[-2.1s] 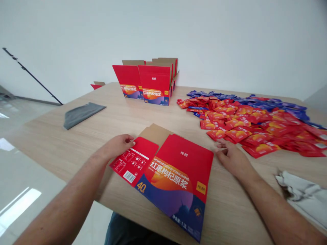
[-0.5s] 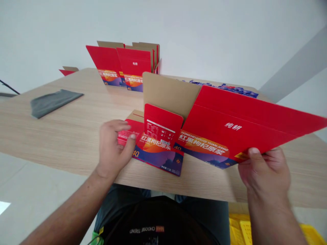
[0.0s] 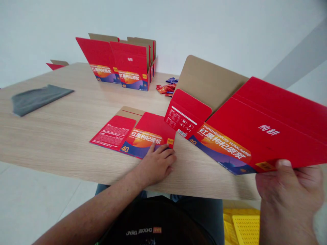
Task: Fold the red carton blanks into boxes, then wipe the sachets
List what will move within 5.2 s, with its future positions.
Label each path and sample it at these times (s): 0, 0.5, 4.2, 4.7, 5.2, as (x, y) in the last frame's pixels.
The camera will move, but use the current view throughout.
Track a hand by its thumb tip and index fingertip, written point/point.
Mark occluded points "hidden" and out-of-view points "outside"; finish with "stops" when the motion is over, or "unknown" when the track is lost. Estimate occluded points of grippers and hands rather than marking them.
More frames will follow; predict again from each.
red printed carton: (232, 126) (208, 134) (188, 180) (187, 168) (187, 168)
red printed carton: (135, 134) (88, 128) (91, 128) stops
left hand: (173, 168)/(176, 160) (129, 135)/(128, 124) (133, 226)/(121, 237) (148, 176)/(144, 189) (147, 174)/(145, 188)
right hand: (273, 154)/(285, 151) (247, 154)/(256, 142) (178, 179)/(158, 170) (179, 162)/(163, 156) (168, 159)/(158, 159)

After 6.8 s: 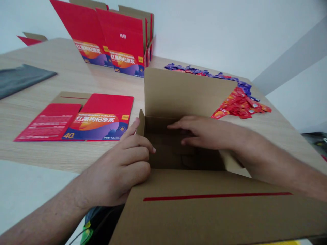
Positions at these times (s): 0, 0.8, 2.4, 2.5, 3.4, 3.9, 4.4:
red printed carton: (186, 157) (187, 149) (198, 121) (199, 112) (124, 63) (98, 62) (69, 58)
left hand: (150, 173)/(140, 180) (146, 167)/(141, 177) (118, 128)/(122, 117) (116, 118)/(121, 114) (117, 110)/(118, 104) stops
right hand: (183, 142)/(167, 128) (208, 169)/(216, 143) (225, 153)/(218, 153) (223, 143)/(219, 147) (146, 84)/(151, 88) (123, 82)/(127, 84) (106, 82)/(96, 63)

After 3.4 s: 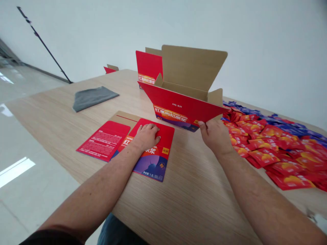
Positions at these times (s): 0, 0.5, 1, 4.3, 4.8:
red printed carton: (181, 99) (158, 95) (140, 91) hidden hidden
right hand: (199, 122)/(200, 124) (174, 114)/(175, 115) (159, 112)/(157, 96) (206, 140)/(214, 129) (206, 141)/(213, 129)

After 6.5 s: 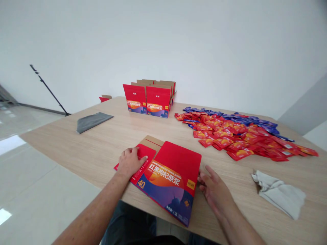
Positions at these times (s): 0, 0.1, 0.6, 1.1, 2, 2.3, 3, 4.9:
red printed carton: (161, 176) (166, 181) (193, 179) (200, 168) (195, 177) (195, 172) (202, 190) (204, 201)
left hand: (146, 156)/(138, 149) (148, 157)/(140, 150) (160, 160)/(159, 146) (165, 165)/(170, 150) (162, 177)/(170, 182) (161, 179)/(169, 184) (160, 186)/(163, 195) (162, 202)/(170, 210)
right hand: (199, 172)/(201, 163) (202, 175)/(201, 166) (230, 177)/(225, 167) unknown

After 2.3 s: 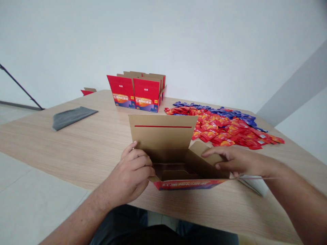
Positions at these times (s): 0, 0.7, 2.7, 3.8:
red printed carton: (181, 163) (187, 180) (190, 191) (192, 193)
left hand: (147, 173)/(155, 177) (145, 180)/(148, 188) (147, 196)/(155, 202) (150, 196)/(155, 200)

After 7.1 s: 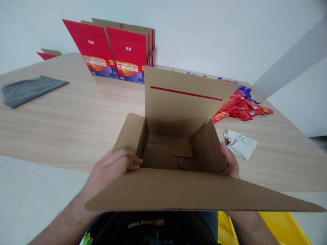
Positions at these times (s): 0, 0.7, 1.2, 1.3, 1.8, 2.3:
red printed carton: (176, 150) (158, 125) (122, 99) (115, 93) (96, 80) (90, 73)
left hand: (135, 168)/(137, 171) (123, 146)/(126, 143) (93, 106)/(91, 101) unknown
right hand: (196, 174)/(219, 144) (183, 153)/(183, 136) (147, 122)/(149, 107) (139, 116)/(142, 100) (142, 119)/(136, 105) (177, 119)/(177, 107)

